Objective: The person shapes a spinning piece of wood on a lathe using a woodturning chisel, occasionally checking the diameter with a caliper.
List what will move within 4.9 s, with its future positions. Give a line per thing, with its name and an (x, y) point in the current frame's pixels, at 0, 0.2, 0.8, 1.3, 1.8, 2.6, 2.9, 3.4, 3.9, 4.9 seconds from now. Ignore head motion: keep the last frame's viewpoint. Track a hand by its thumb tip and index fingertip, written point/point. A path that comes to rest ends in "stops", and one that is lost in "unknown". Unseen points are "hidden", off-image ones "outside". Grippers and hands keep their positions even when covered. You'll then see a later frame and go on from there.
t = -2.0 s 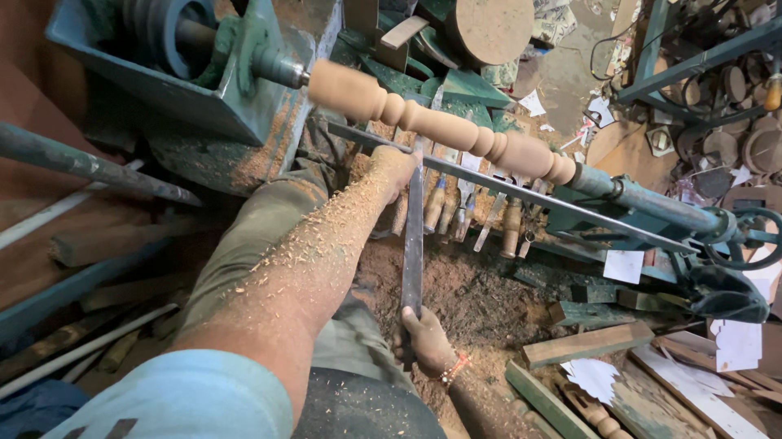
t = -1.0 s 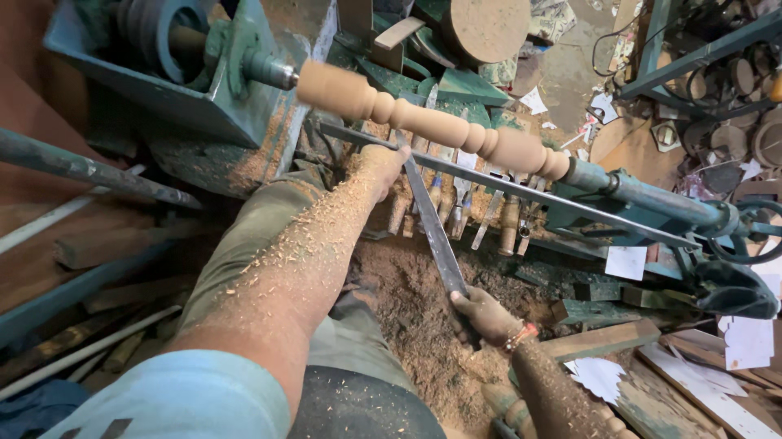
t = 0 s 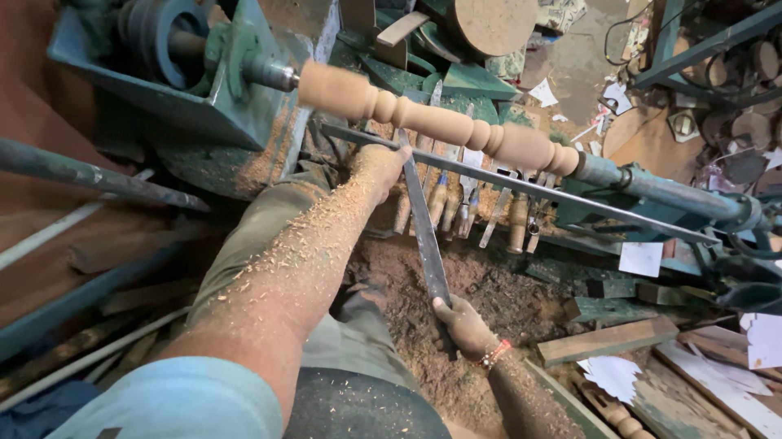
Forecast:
long flat steel chisel: (426, 241) (419, 242) (390, 242) (410, 241) (423, 240) (405, 242) (386, 245) (388, 243) (392, 244) (414, 246)
left hand: (409, 149)/(405, 153) (408, 150)/(404, 153) (413, 149)/(401, 156) (409, 145)/(393, 132) (408, 150)/(400, 155) (409, 150)/(402, 154) (411, 148)/(401, 146) (417, 158)/(399, 160) (424, 162)/(413, 161) (416, 151)/(404, 152)
right hand: (436, 299)/(437, 311) (424, 303)/(423, 317) (371, 302)/(361, 309) (408, 303)/(406, 318) (430, 301)/(432, 314) (399, 303)/(397, 318) (366, 304)/(354, 310) (364, 305)/(353, 309) (366, 305)/(354, 304) (411, 307)/(408, 323)

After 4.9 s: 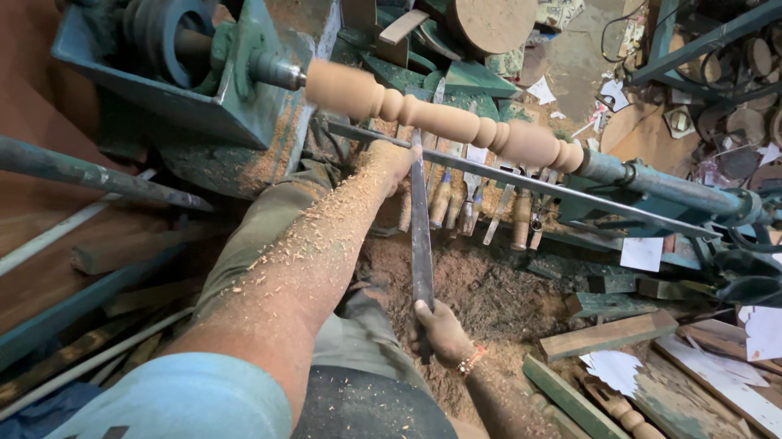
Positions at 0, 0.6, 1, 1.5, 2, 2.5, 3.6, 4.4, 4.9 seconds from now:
long flat steel chisel: (420, 239) (424, 250) (417, 246) (421, 245) (435, 247) (447, 243) (456, 278) (497, 156) (484, 162)
left hand: (420, 144)/(409, 145) (429, 162)/(423, 168) (440, 161)/(430, 165) (440, 158)/(428, 162) (437, 157)/(429, 161) (431, 154)/(425, 159) (437, 269)/(437, 283) (464, 281)/(456, 274) (465, 277)/(456, 271)
right hand: (418, 300)/(415, 317) (413, 312)/(406, 320) (392, 304)/(379, 300) (403, 305)/(399, 320) (425, 309)/(420, 323) (442, 304)/(438, 319) (447, 351)/(443, 362) (494, 234)/(504, 222) (535, 222)/(549, 227)

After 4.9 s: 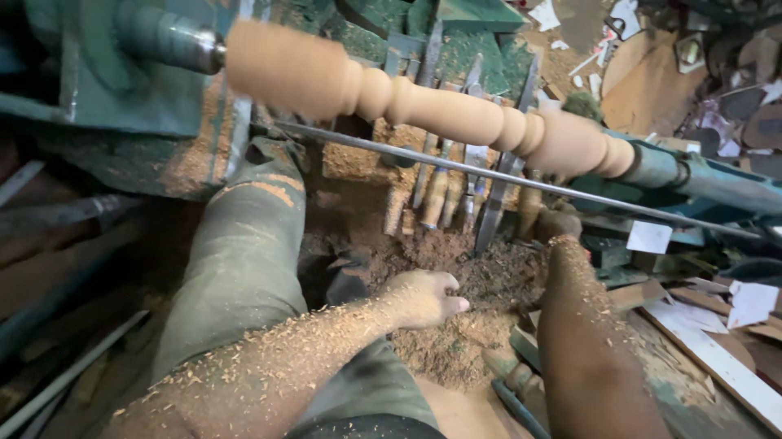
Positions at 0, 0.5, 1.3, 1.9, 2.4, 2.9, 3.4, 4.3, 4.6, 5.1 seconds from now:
curved metal caliper: hidden hidden (531, 180) (492, 132) (488, 128) (553, 151) (690, 208) (672, 197) (654, 274) (590, 212)
left hand: (465, 307)/(453, 287) (467, 304)/(454, 286) (468, 309)/(454, 297) (469, 308)/(457, 296) (472, 307)/(459, 295) (472, 309)/(458, 294) (470, 308)/(455, 298) stops
right hand: (538, 203)/(551, 208) (567, 207)/(560, 209) (594, 210)/(588, 202) (544, 129)/(534, 133) (534, 129)/(530, 130) (619, 170)/(610, 170) (762, 235)/(748, 238) (722, 213)/(720, 213) (730, 305)/(715, 303) (602, 229)/(594, 228)

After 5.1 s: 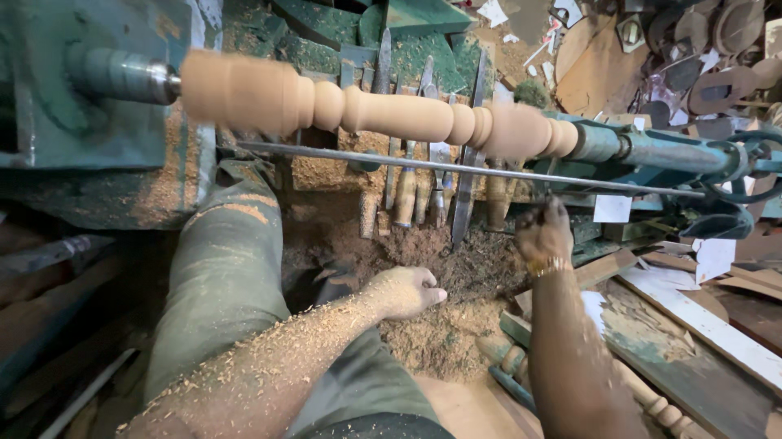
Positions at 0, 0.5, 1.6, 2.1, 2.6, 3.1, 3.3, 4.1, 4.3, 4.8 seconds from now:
wide chisel with blue ferrule: (408, 167) (408, 167) (408, 167) (424, 168) (468, 256) (463, 225) (462, 224) (443, 229) (433, 229) (420, 228)
left hand: (443, 297)/(429, 289) (446, 294)/(432, 284) (446, 294)/(432, 284) (421, 293)/(419, 285) (452, 219)/(455, 223) (444, 186)/(455, 181) (446, 184)/(457, 183) (440, 180)/(451, 185) (437, 178)/(447, 183) (426, 174)/(437, 178)
right hand: (559, 199)/(552, 200) (520, 188)/(525, 180) (425, 200)/(442, 175) (416, 210)/(426, 189) (470, 302)/(476, 265) (460, 265)/(472, 224) (459, 260)/(469, 223) (426, 268)/(449, 233) (414, 268)/(433, 234) (384, 256)/(407, 233)

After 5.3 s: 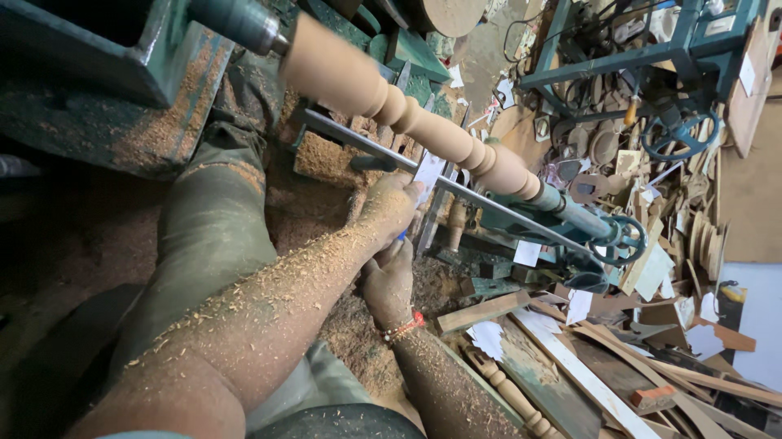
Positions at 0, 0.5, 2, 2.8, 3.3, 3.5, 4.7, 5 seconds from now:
wide chisel with blue ferrule: (402, 232) (396, 231) (382, 216) (384, 219) (392, 222) (393, 227) (418, 241) (443, 241)
left hand: (421, 183)/(428, 185) (416, 181)/(420, 189) (408, 169)/(407, 179) (410, 172)/(408, 181) (411, 176)/(409, 188) (413, 179)/(410, 192) (431, 192)/(433, 204) (436, 198)/(433, 212)
right hand: (362, 251)/(382, 236) (356, 249)/(383, 232) (368, 234)/(365, 217) (383, 231)/(368, 221) (349, 252)/(382, 231) (353, 251)/(384, 231) (394, 268)/(411, 250) (432, 264)/(443, 242)

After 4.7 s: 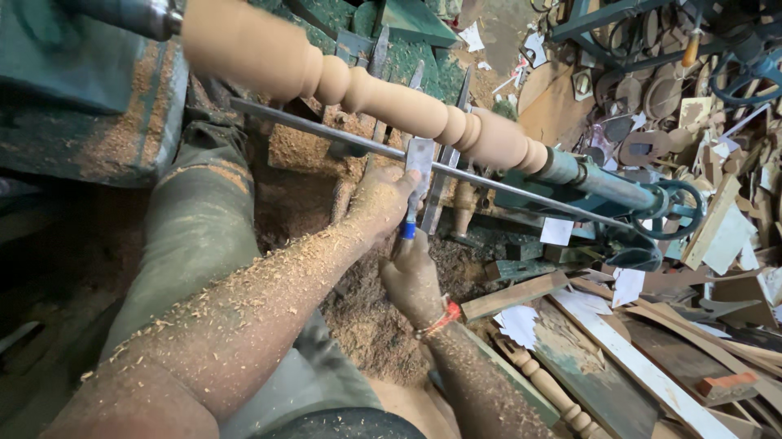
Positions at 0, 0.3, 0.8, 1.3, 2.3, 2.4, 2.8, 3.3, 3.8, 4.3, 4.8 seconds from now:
wide chisel with blue ferrule: (408, 228) (437, 226) (392, 229) (338, 211) (266, 180) (268, 178) (275, 180) (292, 183) (346, 234) (443, 202) (436, 168)
left hand: (416, 174)/(421, 186) (425, 180)/(424, 195) (396, 167)/(400, 186) (358, 152)/(353, 168) (292, 165)/(290, 165) (290, 171)/(283, 168) (302, 162)/(300, 159) (309, 184)/(306, 176) (343, 215)/(332, 207) (367, 239)/(346, 239) (373, 249)/(348, 251)
right hand: (385, 259)/(403, 239) (427, 251)/(438, 226) (363, 253)/(384, 236) (313, 264)/(325, 227) (258, 42)/(264, 10) (262, 39)/(267, 10) (254, 34)/(263, 18) (256, 223)/(258, 198) (333, 259)/(352, 239) (429, 218)/(446, 205) (419, 185)/(429, 193)

